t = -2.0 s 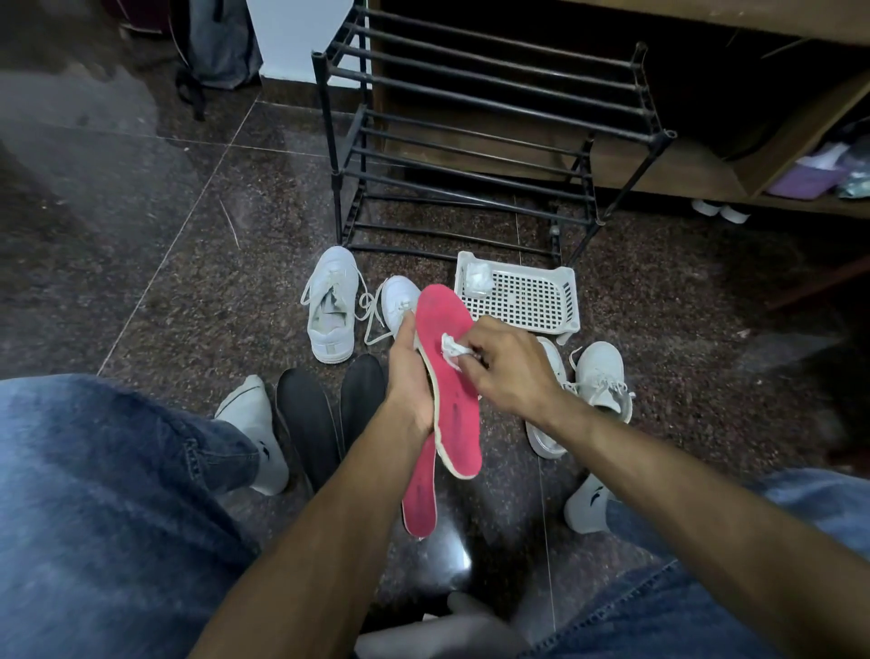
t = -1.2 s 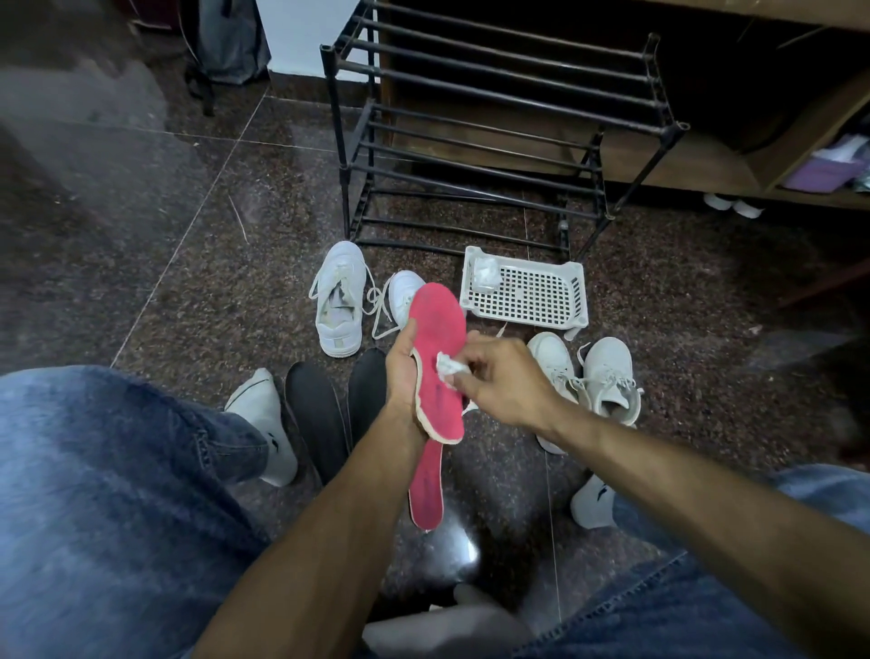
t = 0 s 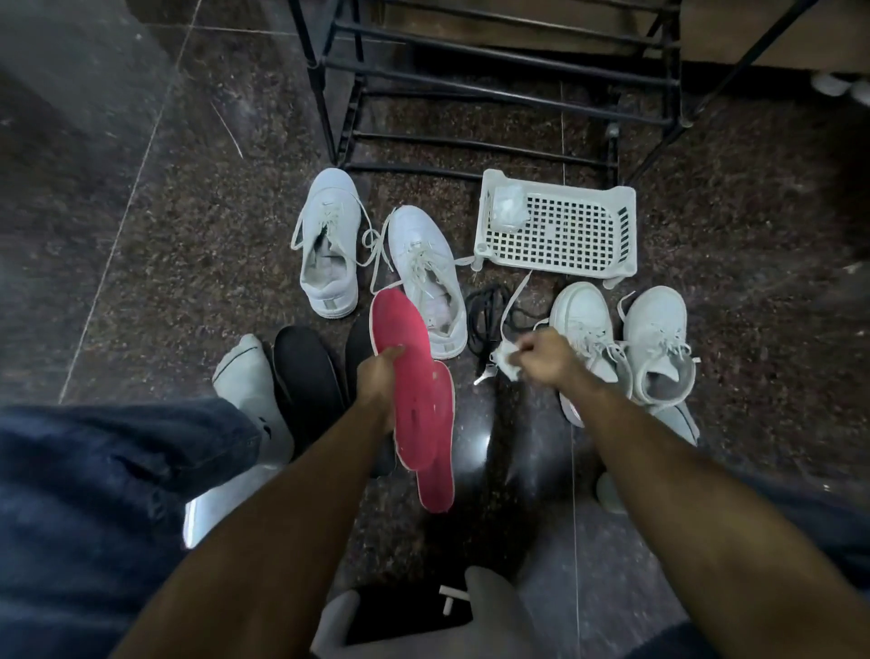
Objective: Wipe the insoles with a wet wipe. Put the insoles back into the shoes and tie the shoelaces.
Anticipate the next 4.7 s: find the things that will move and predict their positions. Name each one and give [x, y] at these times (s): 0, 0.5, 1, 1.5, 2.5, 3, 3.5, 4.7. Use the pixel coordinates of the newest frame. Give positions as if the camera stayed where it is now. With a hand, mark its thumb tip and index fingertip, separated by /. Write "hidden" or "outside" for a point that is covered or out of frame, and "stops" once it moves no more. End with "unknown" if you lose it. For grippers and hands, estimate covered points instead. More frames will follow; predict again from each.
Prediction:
pink insole: [409, 378] [429, 305] [430, 301] [430, 351] [629, 375] [634, 383] [598, 410] [646, 460]
white wet wipe: [506, 357] [521, 204] [503, 205] [512, 208] stops
off-white lace-up sneaker: [587, 342] [587, 342] [587, 342] [587, 342] [587, 342] [583, 336] [555, 365] [549, 386]
left hand: [410, 353]/[415, 362] [425, 295]/[426, 307] [426, 293]/[429, 304] [424, 329]/[431, 339] [538, 377]/[542, 376] [579, 381]/[566, 366] [532, 407]/[543, 386] [560, 393]/[550, 393]
right hand: [509, 362]/[514, 368] [518, 208]/[527, 201] [517, 223]/[509, 193] [431, 362]/[443, 337] [597, 394]/[615, 378] [598, 412]/[613, 413] [565, 432]/[571, 438] [655, 496]/[663, 465]

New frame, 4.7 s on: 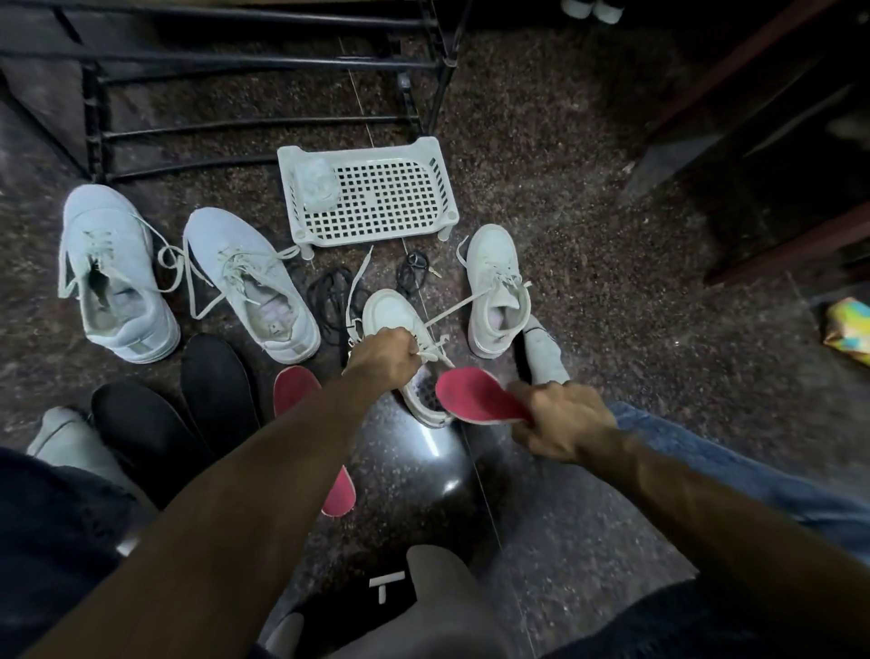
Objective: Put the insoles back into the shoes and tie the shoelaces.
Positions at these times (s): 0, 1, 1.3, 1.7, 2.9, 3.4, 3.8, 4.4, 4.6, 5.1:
pink insole: [483, 398] [436, 401] [423, 396] [423, 390] [434, 446] stops
off-white lace-up sneaker: [408, 353] [402, 353] [401, 356] [399, 357] [402, 374] [403, 381] [404, 399] [422, 406] [430, 419] [427, 418]
left hand: [420, 356]/[413, 359] [416, 363]/[410, 372] [414, 369]/[408, 379] [415, 367]/[409, 377] [407, 404]/[388, 381] [342, 398]/[334, 406] unknown
right hand: [514, 421]/[516, 390] [448, 424]/[456, 418] [430, 403]/[432, 398] [436, 391]/[439, 382] [440, 395]/[433, 366] [453, 399]/[472, 398] [484, 404]/[487, 404] [430, 346]/[438, 353] [426, 357]/[435, 377] [470, 367]/[478, 380]

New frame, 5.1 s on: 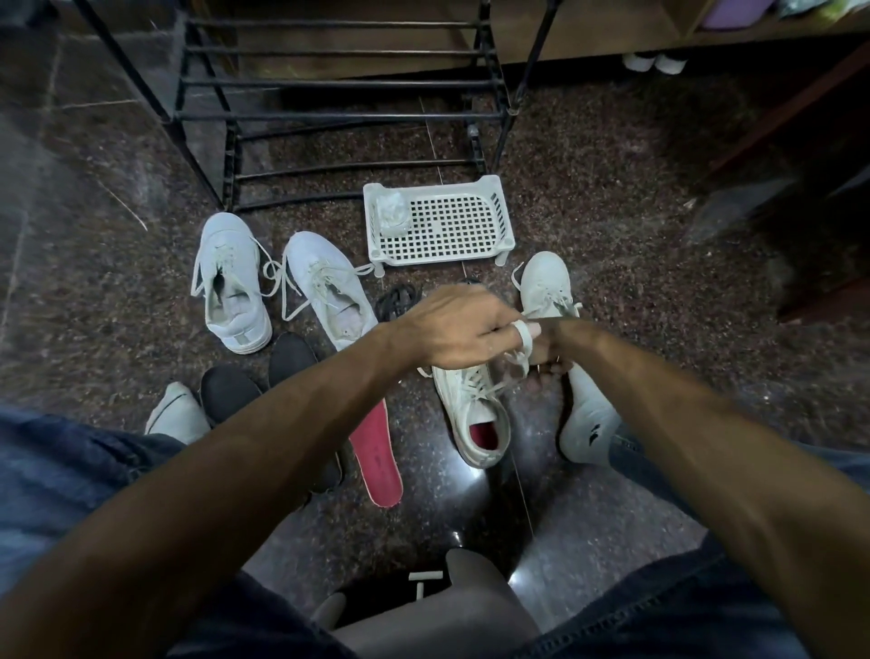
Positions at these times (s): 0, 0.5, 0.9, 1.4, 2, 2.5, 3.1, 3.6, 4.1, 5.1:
off-white lace-up sneaker: [472, 404] [473, 398] [472, 396] [472, 387] [476, 385] [486, 393] [474, 387] [474, 384] [478, 379] [469, 386]
left hand: [535, 325]/[489, 350] [527, 303]/[514, 341] [528, 300]/[517, 341] [501, 239]/[513, 277] [469, 267]/[466, 281] [502, 342]/[511, 330] [410, 379]/[412, 370] [447, 398]/[437, 405] [456, 347]/[457, 340] [480, 365]/[482, 378]
right hand: [515, 369]/[521, 380] [496, 382]/[513, 403] [512, 351]/[510, 368] [525, 314]/[497, 309] [489, 299]/[497, 305] [498, 327]/[500, 339] [550, 365]/[537, 353] [517, 391]/[525, 388] [498, 332]/[497, 338] [490, 384]/[479, 376]

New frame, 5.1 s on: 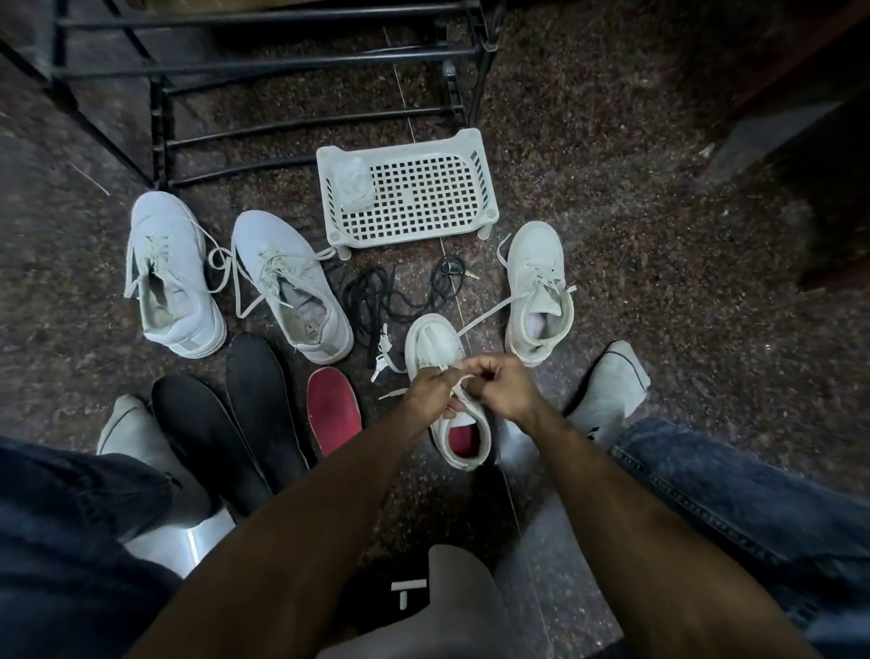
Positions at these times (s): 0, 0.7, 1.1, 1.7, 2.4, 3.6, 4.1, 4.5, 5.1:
pink insole: [462, 439] [462, 439] [462, 439] [462, 439] [462, 439] [462, 439] [447, 422] [414, 370] [415, 361]
off-white lace-up sneaker: [447, 390] [446, 391] [445, 391] [445, 394] [443, 397] [442, 395] [433, 389] [409, 327] [414, 318]
left hand: [459, 366]/[462, 379] [452, 364]/[466, 376] [449, 414]/[447, 407] [447, 406]/[451, 403] [438, 402]/[446, 396] [432, 413]/[421, 421] [434, 407]/[414, 409] [392, 349]/[380, 360] [395, 336]/[382, 346]
right hand: [470, 389]/[457, 380] [443, 404]/[447, 409] [455, 391]/[463, 404] [461, 403]/[454, 408] [463, 409]/[450, 405] [470, 426]/[481, 423] [452, 397]/[466, 397] [495, 348]/[484, 302] [516, 340]/[489, 323]

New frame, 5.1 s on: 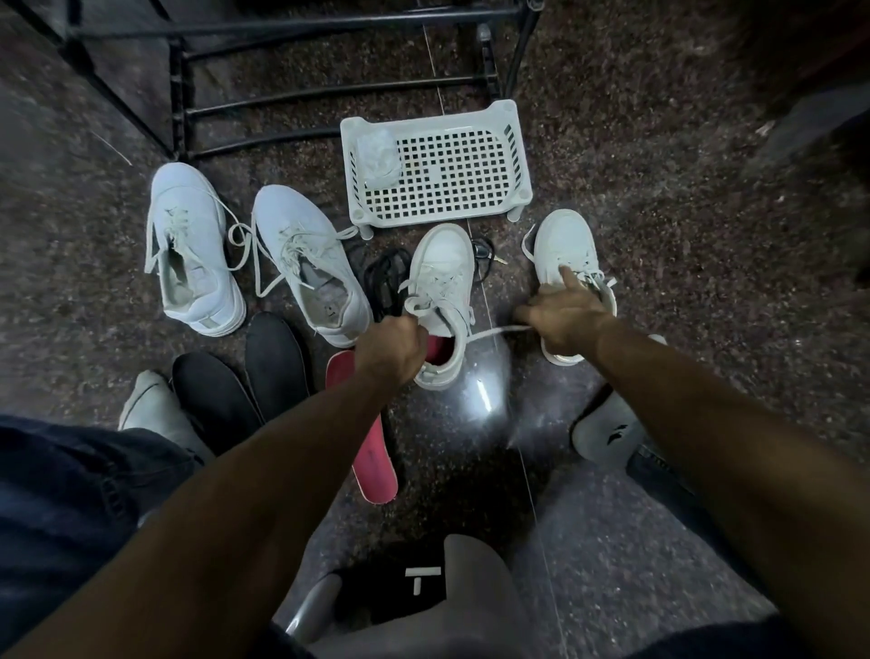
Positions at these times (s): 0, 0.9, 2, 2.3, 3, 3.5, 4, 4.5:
pink insole: [370, 448] [321, 460] [358, 449] [592, 364] [600, 418] [620, 401] [615, 391] [569, 415]
off-white lace-up sneaker: [570, 279] [574, 286] [574, 286] [574, 286] [520, 340] [515, 337] [508, 347] [516, 346]
left hand: [418, 322]/[404, 333] [348, 377]/[343, 385] [383, 341]/[382, 345] [465, 317]/[479, 328] [526, 365]/[528, 356] [523, 369]/[519, 348] [520, 357]/[509, 354] [521, 356]/[510, 356]
right hand: [545, 332]/[517, 312] [392, 458]/[399, 445] [402, 391]/[423, 355] [553, 327]/[563, 307] [542, 393]/[548, 400] [561, 388]/[563, 396] [546, 381]/[570, 382] [558, 433]/[587, 408]

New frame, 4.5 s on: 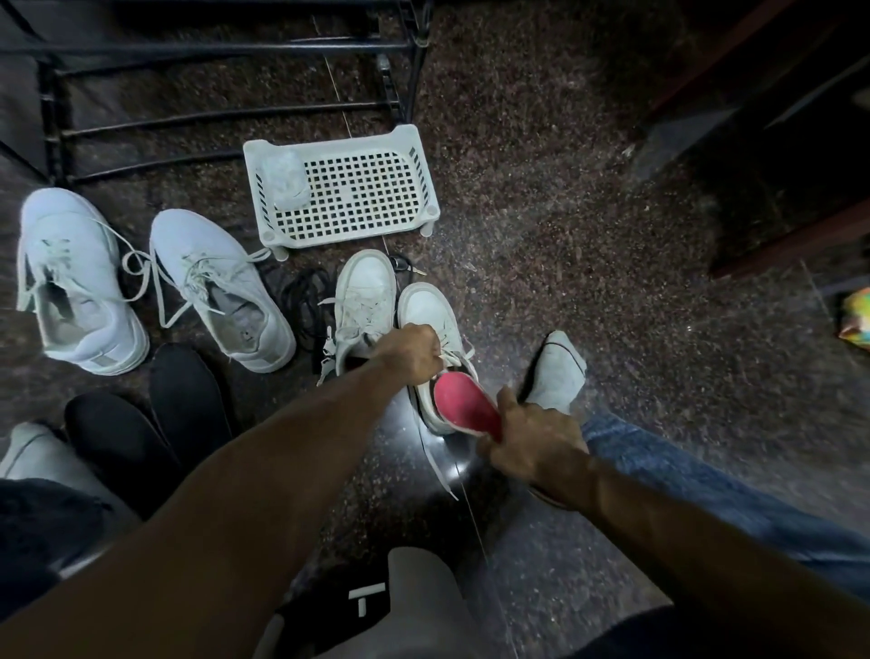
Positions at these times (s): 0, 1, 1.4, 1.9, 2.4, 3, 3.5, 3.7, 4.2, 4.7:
pink insole: [469, 406] [449, 409] [440, 398] [438, 400] [439, 400] [431, 429] stops
off-white lace-up sneaker: [438, 353] [433, 360] [430, 359] [431, 358] [432, 361] [429, 365] [436, 380] [424, 392] [422, 391] [428, 404]
left hand: [442, 362]/[431, 363] [438, 371]/[431, 365] [435, 370]/[429, 371] [434, 373]/[427, 376] [435, 374]/[428, 375] [428, 391]/[418, 362] [389, 407]/[383, 428] [356, 411]/[364, 426] [346, 436]/[333, 455] [414, 356]/[424, 368]
right hand: [479, 429]/[503, 402] [455, 409]/[465, 424] [439, 384]/[445, 400] [446, 394]/[455, 392] [456, 428]/[450, 423] [455, 408]/[439, 403] [471, 393]/[468, 389] [479, 391]/[477, 393] [499, 361]/[506, 357] [460, 389]/[467, 393]

